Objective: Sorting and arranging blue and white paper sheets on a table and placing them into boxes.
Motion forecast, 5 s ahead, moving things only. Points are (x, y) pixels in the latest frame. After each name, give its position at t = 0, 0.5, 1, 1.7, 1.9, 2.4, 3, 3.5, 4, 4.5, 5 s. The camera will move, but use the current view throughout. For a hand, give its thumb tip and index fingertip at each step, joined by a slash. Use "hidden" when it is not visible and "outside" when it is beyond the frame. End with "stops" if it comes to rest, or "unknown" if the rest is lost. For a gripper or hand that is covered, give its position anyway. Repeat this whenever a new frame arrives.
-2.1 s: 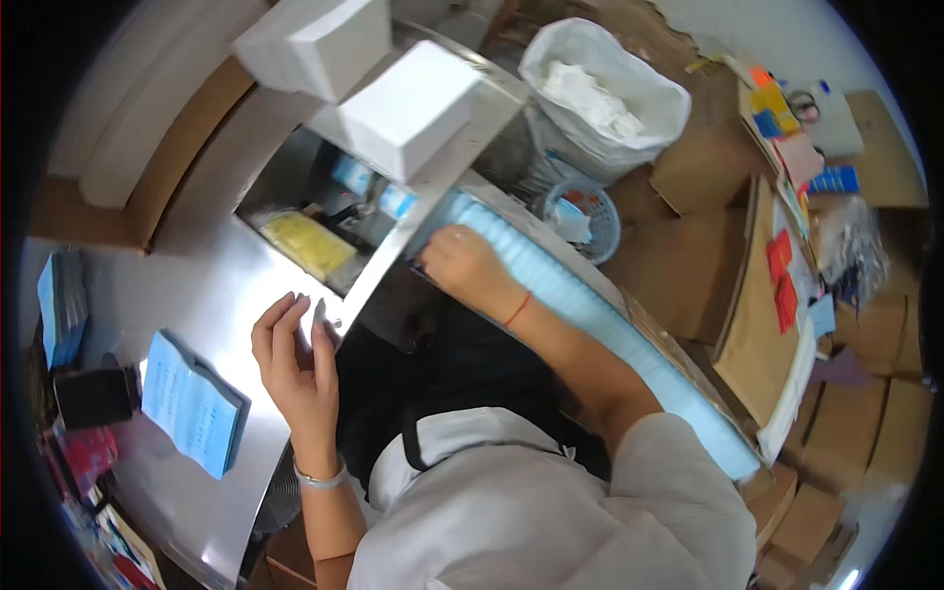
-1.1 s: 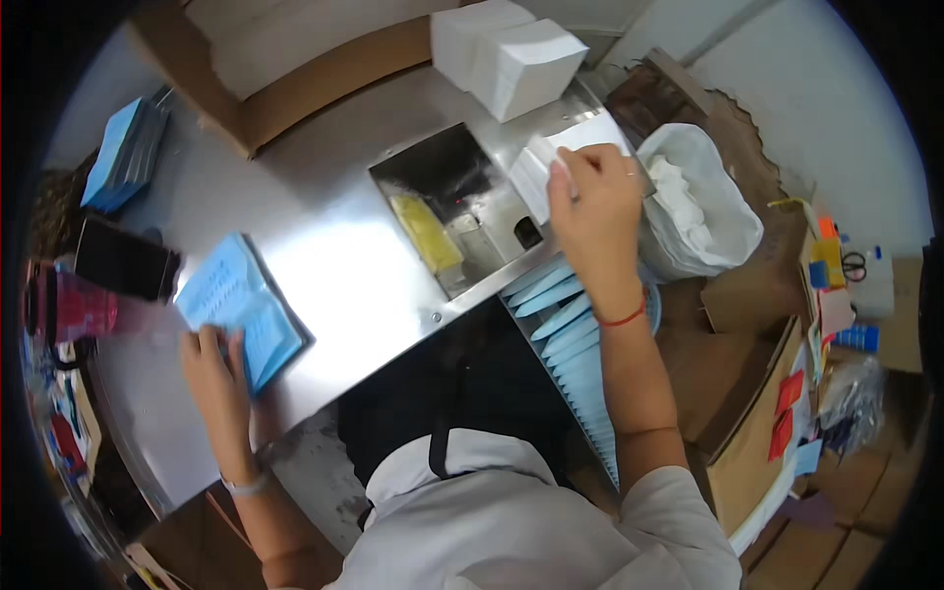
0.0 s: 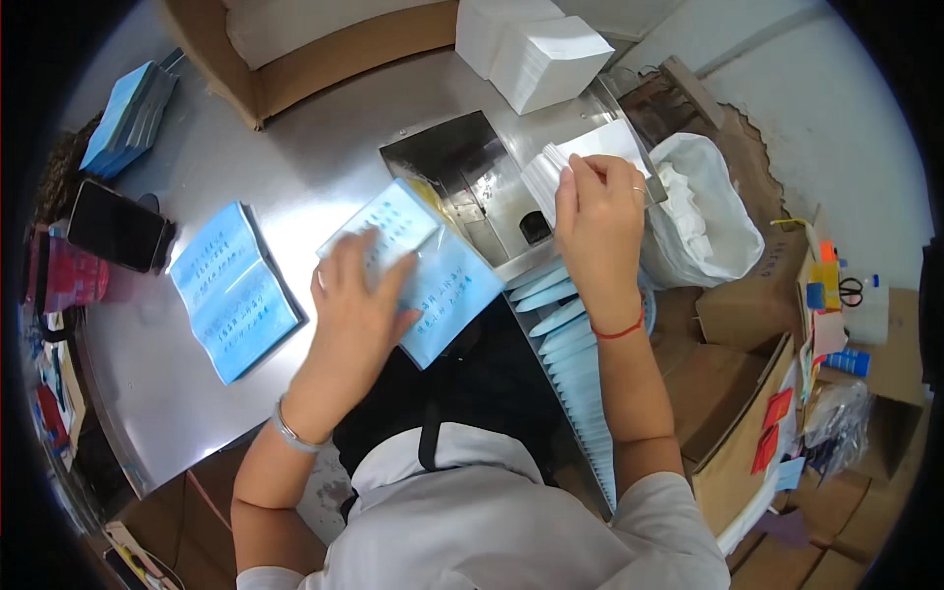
blue printed sleeve: (416, 273) (431, 250) (477, 206) hidden hidden hidden hidden hidden hidden hidden hidden
blue printed sleeve: hidden hidden (236, 274) (407, 266) (396, 260) (420, 256) (426, 272) (497, 196) hidden hidden hidden
blue printed sleeve: hidden hidden hidden hidden hidden hidden hidden (232, 281) (428, 276) (416, 242) (418, 250)
folded white tissues: (565, 167) (414, 315) hidden hidden hidden hidden hidden hidden hidden hidden hidden
folded white tissues: hidden hidden hidden (409, 324) (385, 285) hidden hidden hidden hidden hidden hidden
folded white tissues: hidden hidden hidden hidden hidden (579, 177) (432, 278) hidden hidden hidden hidden
folded white tissues: hidden hidden hidden hidden hidden hidden hidden hidden (505, 223) (381, 214) hidden
left hand: (408, 309)/(409, 257) (390, 307)/(403, 248) (262, 290)/(235, 278) (380, 318)/(375, 270) (401, 316)/(397, 287) (432, 298)/(395, 261) (384, 305)/(407, 250) (224, 308)/(201, 293) (399, 315)/(395, 271) (409, 294)/(384, 250) (384, 300)/(395, 249)
right hand: (569, 179)/(575, 159) (470, 291)/(440, 263) (531, 186)/(538, 177) (420, 338)/(397, 321) (438, 264)/(422, 249) (584, 186)/(586, 172) (434, 298)/(415, 280) (556, 184)/(564, 169) (518, 276)/(496, 236) (563, 199)/(567, 174) (451, 300)/(424, 273)

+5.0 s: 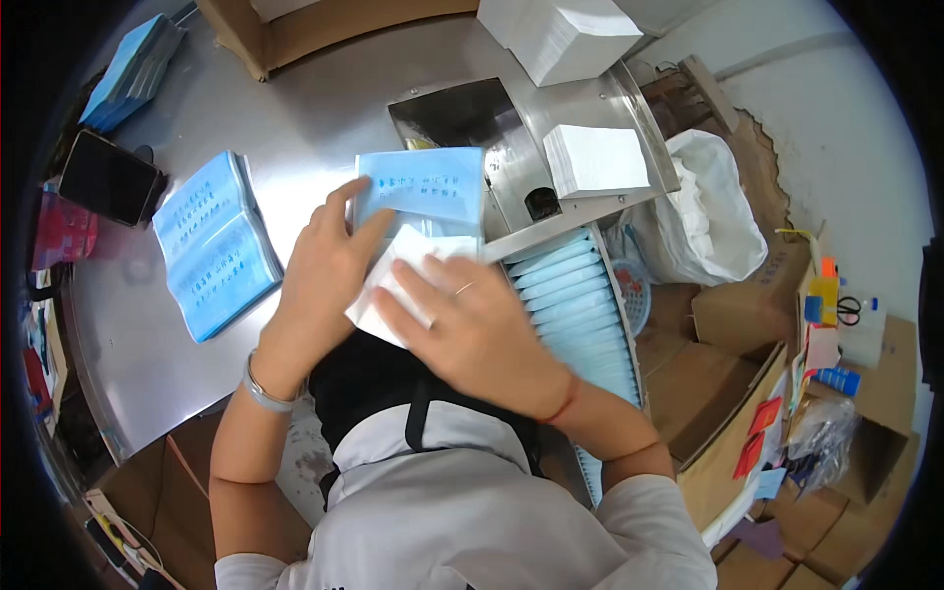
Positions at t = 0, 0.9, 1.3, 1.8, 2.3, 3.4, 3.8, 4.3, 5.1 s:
blue printed sleeve: (419, 218) (515, 177) hidden hidden hidden hidden hidden hidden hidden
blue printed sleeve: hidden (421, 226) (375, 216) (423, 225) (442, 150) hidden hidden hidden hidden
blue printed sleeve: hidden hidden hidden hidden hidden (395, 217) (411, 223) (428, 233) (518, 173)
folded white tissues: hidden (594, 155) (381, 245) hidden hidden hidden hidden hidden hidden
folded white tissues: hidden hidden hidden hidden hidden hidden (575, 169) (429, 236) hidden
left hand: (379, 268)/(395, 215) (420, 266)/(406, 239) (380, 283)/(375, 244) (410, 277)/(389, 230) (458, 294)/(481, 238) (377, 283)/(377, 241) (425, 244)/(403, 196) (386, 265)/(421, 203) (415, 277)/(411, 245)
right hand: (451, 272)/(425, 241) (575, 187)/(572, 157) (433, 228)/(412, 203) (592, 181)/(594, 156) (451, 175)/(456, 169) (415, 234)/(400, 210) (562, 182)/(570, 161) (433, 258)/(420, 240) (591, 187)/(594, 161)

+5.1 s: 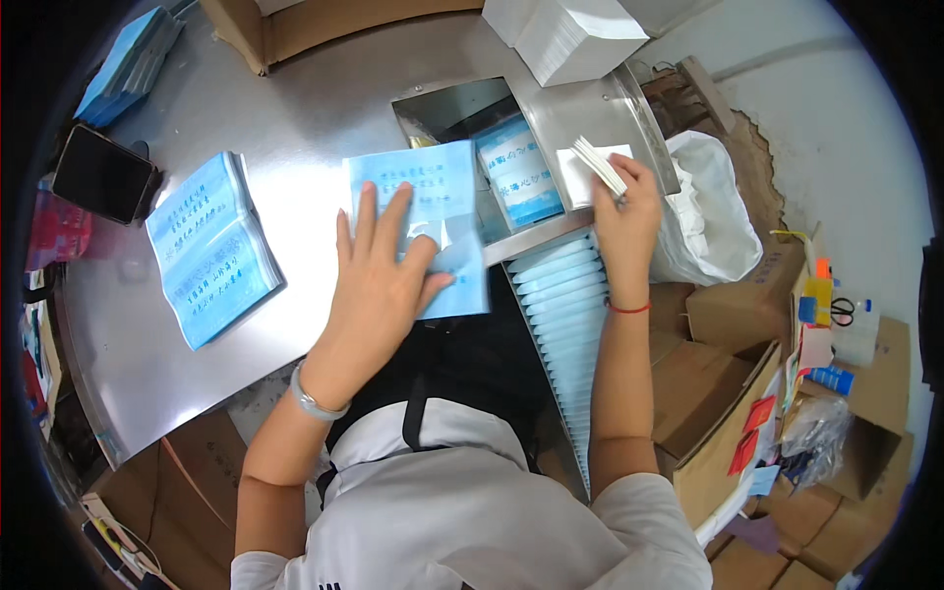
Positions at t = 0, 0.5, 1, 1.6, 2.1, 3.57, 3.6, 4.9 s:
blue printed sleeve: (422, 230) (380, 217) (403, 214) (434, 217) hidden hidden hidden hidden
folded white tissues: (599, 167) (383, 237) hidden hidden hidden hidden hidden hidden
tall stack of white tissues: (581, 40) (581, 40) (575, 85) (585, 84) stops
row of blue tissue packs: hidden hidden hidden hidden hidden (609, 469) (610, 469) (538, 587)
left hand: (414, 277)/(410, 244) (383, 281)/(381, 246) (416, 272)/(379, 224) (435, 291)/(473, 225) (501, 455)/(514, 422) (580, 465)/(617, 435) (575, 458)/(614, 437) (534, 562)/(579, 534)
right hand: (591, 188)/(594, 162) (423, 186)/(415, 172) (593, 58)/(596, 67) (436, 220)/(437, 203) (658, 408)/(663, 403) (598, 480)/(626, 494) (599, 483)/(625, 495) outside

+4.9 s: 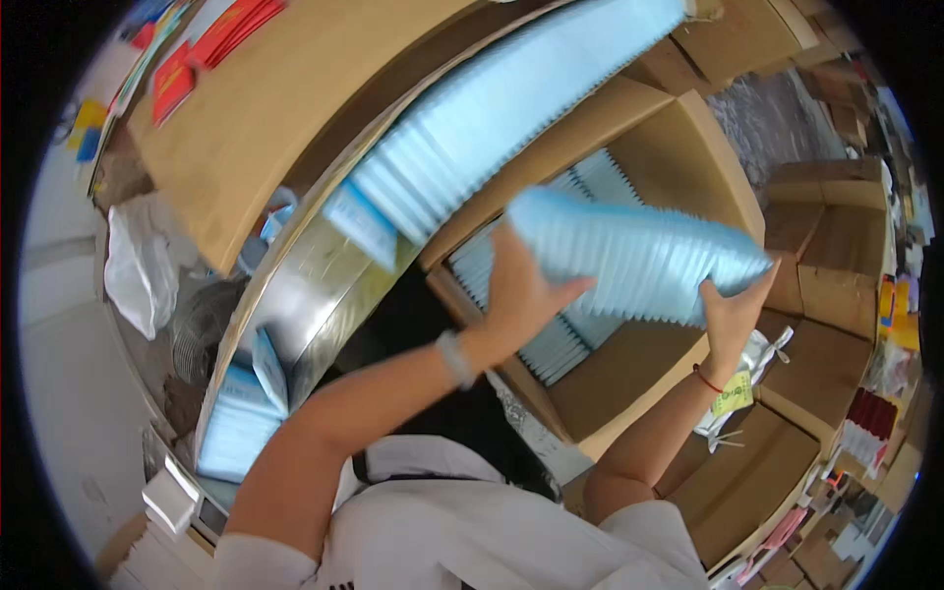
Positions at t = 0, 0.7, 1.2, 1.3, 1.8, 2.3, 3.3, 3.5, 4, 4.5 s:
row of blue tissue packs: (637, 263) (613, 213) (613, 213) (613, 213) hidden hidden hidden hidden hidden hidden
row of blue tissue packs: hidden hidden hidden hidden hidden hidden (374, 215) (362, 231) (369, 216) (670, 215)
left hand: (576, 281)/(508, 206) (313, 396)/(272, 373) (296, 423)/(259, 411) (294, 442)/(263, 438) (394, 371)/(370, 327) (476, 248)/(469, 204) (383, 327)/(332, 292) (342, 323)/(294, 308) (371, 262)/(273, 277) (628, 223)/(575, 148)
right hand: (699, 274)/(757, 245) (673, 18)/(688, 12) outside outside (463, 126)/(500, 89) (461, 121)/(496, 75) (450, 96)/(493, 61) (437, 115)/(486, 54) (433, 145)/(464, 55) (708, 257)/(766, 255)

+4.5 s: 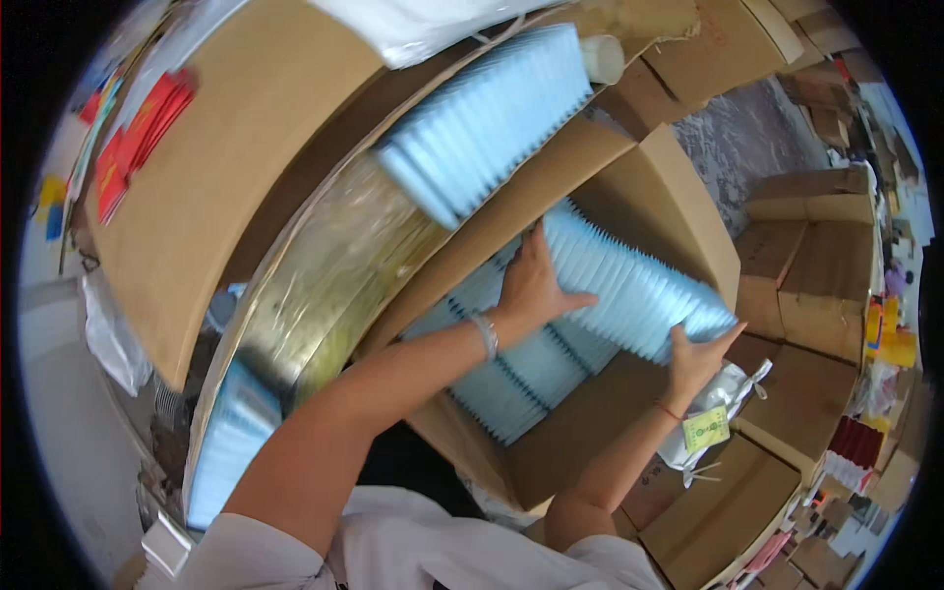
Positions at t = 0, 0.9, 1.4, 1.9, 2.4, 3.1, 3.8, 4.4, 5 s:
row of blue tissue packs: (634, 292) (590, 274) (590, 274) (590, 274) (590, 274) (590, 274) hidden hidden hidden
row of blue tissue packs: hidden (294, 336) (292, 346) (277, 362) (265, 388) (573, 357) (482, 384) hidden hidden
yellowish jar with white lid: (599, 59) (418, 196) (397, 253) (379, 232) (391, 243) (391, 243) (391, 243) hidden hidden
left hand: (590, 296)/(533, 215) (348, 407)/(266, 377) (373, 368)/(320, 335) (292, 409)/(253, 392) (271, 423)/(221, 432) (518, 388)/(432, 321) (427, 453)/(419, 436) (280, 551)/(253, 545) outside
right hand: (678, 325)/(744, 319) (379, 206)/(403, 159) (343, 279)/(358, 199) (343, 270)/(374, 198) (336, 299)/(359, 193) (648, 358)/(717, 315) (382, 308)/(381, 270) (237, 498)/(212, 481) (161, 530)/(147, 524)

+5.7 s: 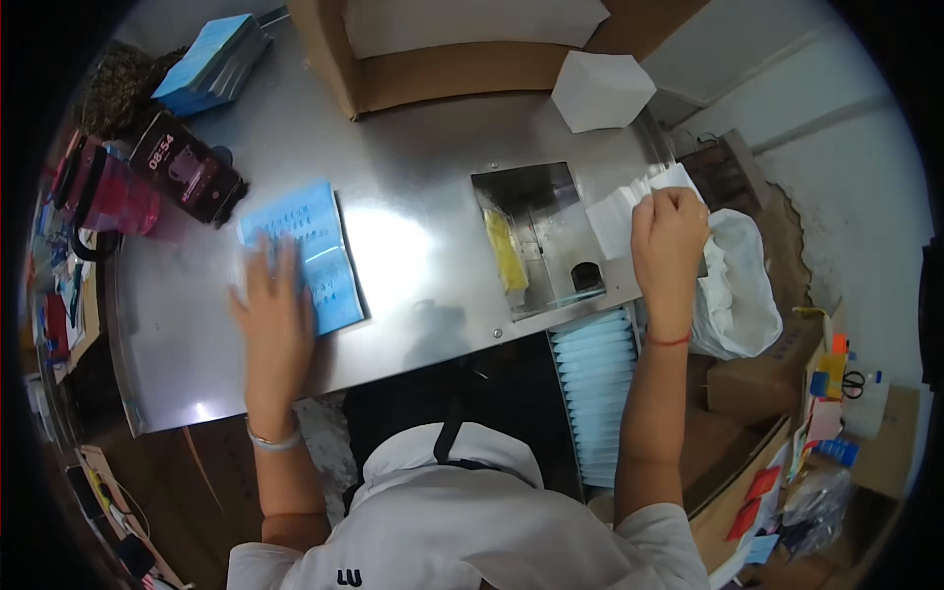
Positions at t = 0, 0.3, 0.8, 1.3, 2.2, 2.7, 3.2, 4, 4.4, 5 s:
blue printed sleeve: (307, 260) (299, 274) (468, 292) (465, 277) (499, 234) (567, 248) hidden hidden hidden hidden
blue printed sleeve: hidden hidden hidden hidden (304, 275) (304, 275) (304, 275) (473, 299) (460, 288) (484, 296)
folded white tissues: hidden (667, 225) (481, 325) hidden hidden hidden hidden hidden hidden hidden
folded white tissues: hidden hidden hidden hidden hidden hidden (637, 227) (619, 253) (465, 278) (496, 330)
tall stack of white tissues: (637, 209) (632, 232) stops
left hand: (299, 293)/(289, 240) (321, 295)/(300, 279) (456, 328)/(449, 294) (472, 318)/(463, 262) (252, 571)/(217, 524) unknown
right hand: (642, 195)/(648, 189) (662, 236)/(667, 204) (507, 308)/(497, 274) (638, 232)/(644, 210) (517, 230)/(520, 229) (595, 296)/(599, 287) (629, 233)/(638, 216) (619, 272)/(627, 232) (540, 273)/(529, 250) (640, 250)/(646, 224)

